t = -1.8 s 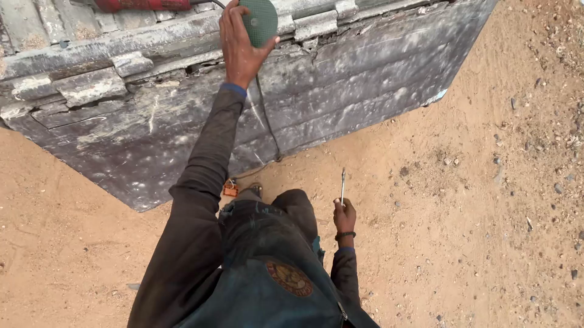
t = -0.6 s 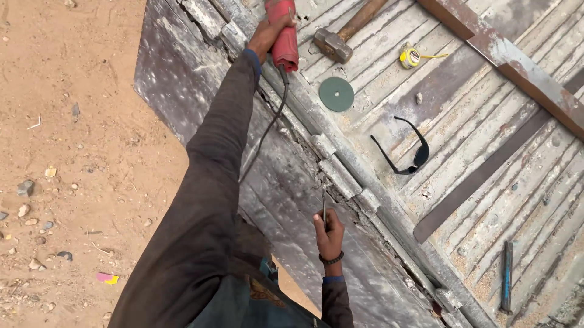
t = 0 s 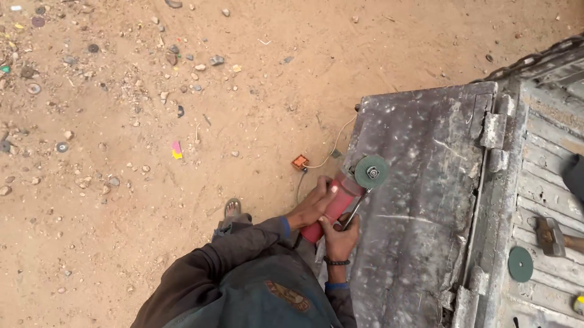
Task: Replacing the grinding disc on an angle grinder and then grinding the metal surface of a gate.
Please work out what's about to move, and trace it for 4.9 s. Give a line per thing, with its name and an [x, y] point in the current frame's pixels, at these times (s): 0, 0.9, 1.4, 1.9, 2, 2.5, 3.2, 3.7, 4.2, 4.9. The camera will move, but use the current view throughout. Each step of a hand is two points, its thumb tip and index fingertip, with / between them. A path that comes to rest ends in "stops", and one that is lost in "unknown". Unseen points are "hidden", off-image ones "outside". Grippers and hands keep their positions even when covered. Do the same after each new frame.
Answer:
red angle grinder: [330, 210] [217, 176] [211, 168] [216, 139] [215, 136] [220, 135] [222, 141] [227, 149] [222, 144] [207, 164]
steel open-end wrench: [353, 214] [274, 141] [258, 144] [263, 133] [277, 136] [256, 159] [253, 120] [261, 135] [282, 154] [270, 143]
small worn green grinding disc: [371, 171] [253, 159] [255, 158] [245, 140] [242, 134] [240, 127] [255, 139] [256, 140] [251, 136] [242, 152]
metal lock nut: [372, 172] [254, 159] [258, 158] [247, 139] [243, 135] [242, 127] [257, 137] [254, 137] [252, 137] [244, 152]
left hand: [335, 192]/[330, 184] [226, 160]/[242, 161] [231, 168]/[240, 157] [221, 151]/[238, 138] [221, 146]/[233, 133] [226, 145]/[225, 132] [234, 149]/[242, 136] [234, 153]/[238, 138] [228, 150]/[238, 135] [218, 165]/[240, 148]
right hand: [321, 217]/[339, 222] [261, 157]/[273, 146] [240, 164]/[261, 143] [256, 147]/[265, 135] [266, 145]/[280, 143] [255, 164]/[255, 170] [249, 126]/[254, 120] [253, 150]/[258, 119] [275, 156]/[285, 152] [262, 150]/[280, 146]

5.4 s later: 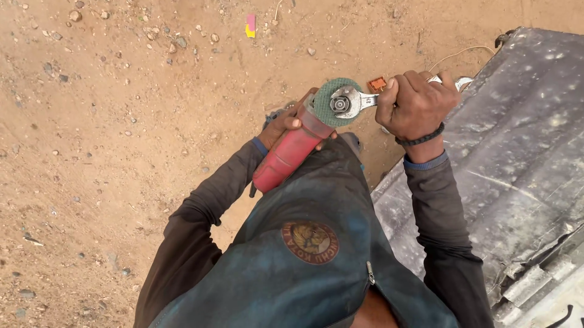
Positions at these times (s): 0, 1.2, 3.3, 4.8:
red angle grinder: [293, 149] [296, 142] [296, 153] [275, 158]
steel open-end wrench: [383, 98] [371, 141] hidden [383, 143]
small worn green grinding disc: [338, 102] [347, 106] [349, 129] [332, 125]
metal lock nut: [340, 104] [349, 109] [350, 132] [333, 127]
left hand: [299, 123]/[327, 91] [308, 117]/[330, 91] [310, 133]/[341, 115] [293, 133]/[318, 117]
right hand: [395, 80]/[400, 95] [368, 137]/[374, 142] [448, 169]/[477, 151] [386, 133]/[380, 98]

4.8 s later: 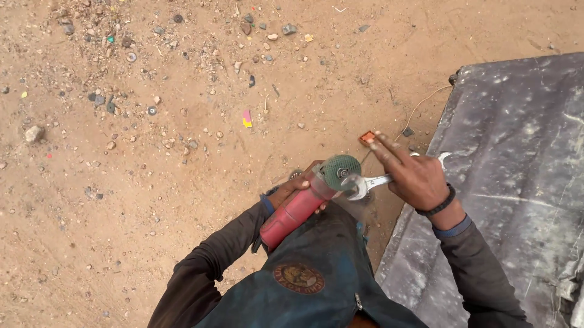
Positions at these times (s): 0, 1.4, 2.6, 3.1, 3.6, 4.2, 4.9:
red angle grinder: [297, 210] [314, 203] [301, 189] [330, 184] [346, 186] [337, 189] [335, 190]
steel open-end wrench: [389, 179] [389, 177] hidden hidden hidden [432, 178] [454, 192]
large green grinding disc: hidden hidden [519, 265] [532, 265] [551, 266] [383, 164] [383, 169]
small worn green grinding disc: [341, 172] [372, 180] hidden hidden hidden hidden hidden
metal lock nut: [343, 173] [365, 180] hidden hidden hidden hidden hidden
left hand: [308, 185]/[329, 168] [331, 180]/[349, 167] [338, 160]/[346, 168] [344, 165]/[354, 175] [357, 164]/[375, 158] [355, 167]/[376, 150] [356, 169]/[376, 151]
right hand: [390, 169]/[374, 142] [367, 183]/[393, 172] unknown

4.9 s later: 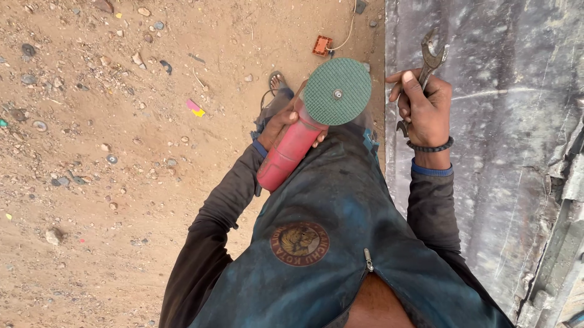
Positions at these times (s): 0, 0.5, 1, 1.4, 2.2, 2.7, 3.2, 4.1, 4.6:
steel open-end wrench: [422, 80] [418, 83] [346, 87] [348, 91] [362, 119] [353, 116] [368, 96] [368, 92] [373, 95]
large green grinding disc: [338, 92] [327, 84] [327, 89] [331, 88] [335, 86] [331, 85] [335, 86] stops
metal lock nut: hidden [391, 81] hidden hidden [335, 91] [328, 87] [334, 93] [338, 91] [338, 90]
left hand: [297, 116]/[318, 77] [287, 108]/[313, 85] [287, 111]/[314, 76] [289, 111]/[314, 73] [292, 110]/[317, 76] [289, 110]/[314, 75] [292, 108]/[315, 77] stops
right hand: [406, 74]/[390, 87] [397, 81]/[401, 72] [321, 101]/[336, 76] [329, 103]/[339, 79] [328, 120]/[345, 83] [327, 112]/[336, 79] [337, 107]/[344, 85] [336, 104]/[340, 78] [338, 110]/[366, 92]

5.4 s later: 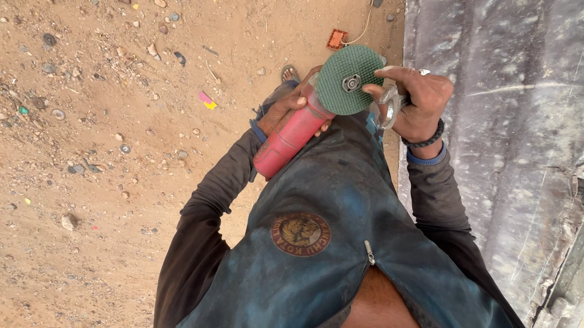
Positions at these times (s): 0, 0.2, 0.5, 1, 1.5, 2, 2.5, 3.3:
red angle grinder: [294, 133] [295, 135] [292, 132] [295, 139] [296, 136] [292, 152] [279, 128] [287, 140]
steel open-end wrench: [395, 103] [394, 62] [387, 105] [415, 32] [415, 48] [399, 44] [397, 31] [390, 65]
large green grinding disc: [350, 80] [349, 83] [342, 75] [347, 87] [342, 76] [348, 104] [335, 72] [345, 88]
metal lock nut: [352, 83] [351, 86] [343, 78] [348, 88] [343, 76] [350, 105] [338, 74] [352, 89]
left hand: [304, 99]/[330, 68] [304, 103]/[330, 67] [296, 98]/[323, 65] [298, 110]/[323, 77] [297, 104]/[325, 105] [301, 125]/[326, 91] [287, 99]/[309, 60] [296, 115]/[321, 71]
right hand: [362, 94]/[382, 79] [378, 52]/[387, 40] [366, 107]/[375, 107] [370, 64]/[390, 34] [381, 72]/[386, 70] [374, 67]/[375, 57] [376, 49]/[392, 25] [385, 87]/[405, 60]

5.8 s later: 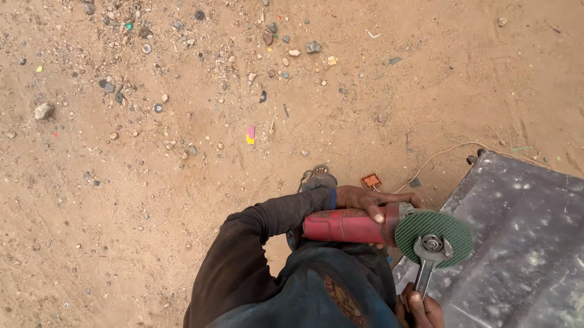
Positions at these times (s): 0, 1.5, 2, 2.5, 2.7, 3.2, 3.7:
red angle grinder: [356, 227] [366, 215] [392, 233] [387, 236] [393, 227] [381, 227] [380, 211]
steel open-end wrench: hidden [459, 268] [482, 293] [461, 272] [457, 252] [437, 246] [465, 270]
large green grinding disc: [433, 240] [434, 213] [450, 270] [449, 260] [451, 238] [433, 233] [428, 203]
metal lock nut: [433, 243] [430, 217] [450, 277] hidden hidden hidden hidden
left hand: [377, 219]/[422, 210] [387, 202]/[425, 189] [414, 245]/[446, 236] [421, 252]/[445, 229] [419, 238]/[441, 206] [405, 239]/[421, 207] [403, 210]/[413, 180]

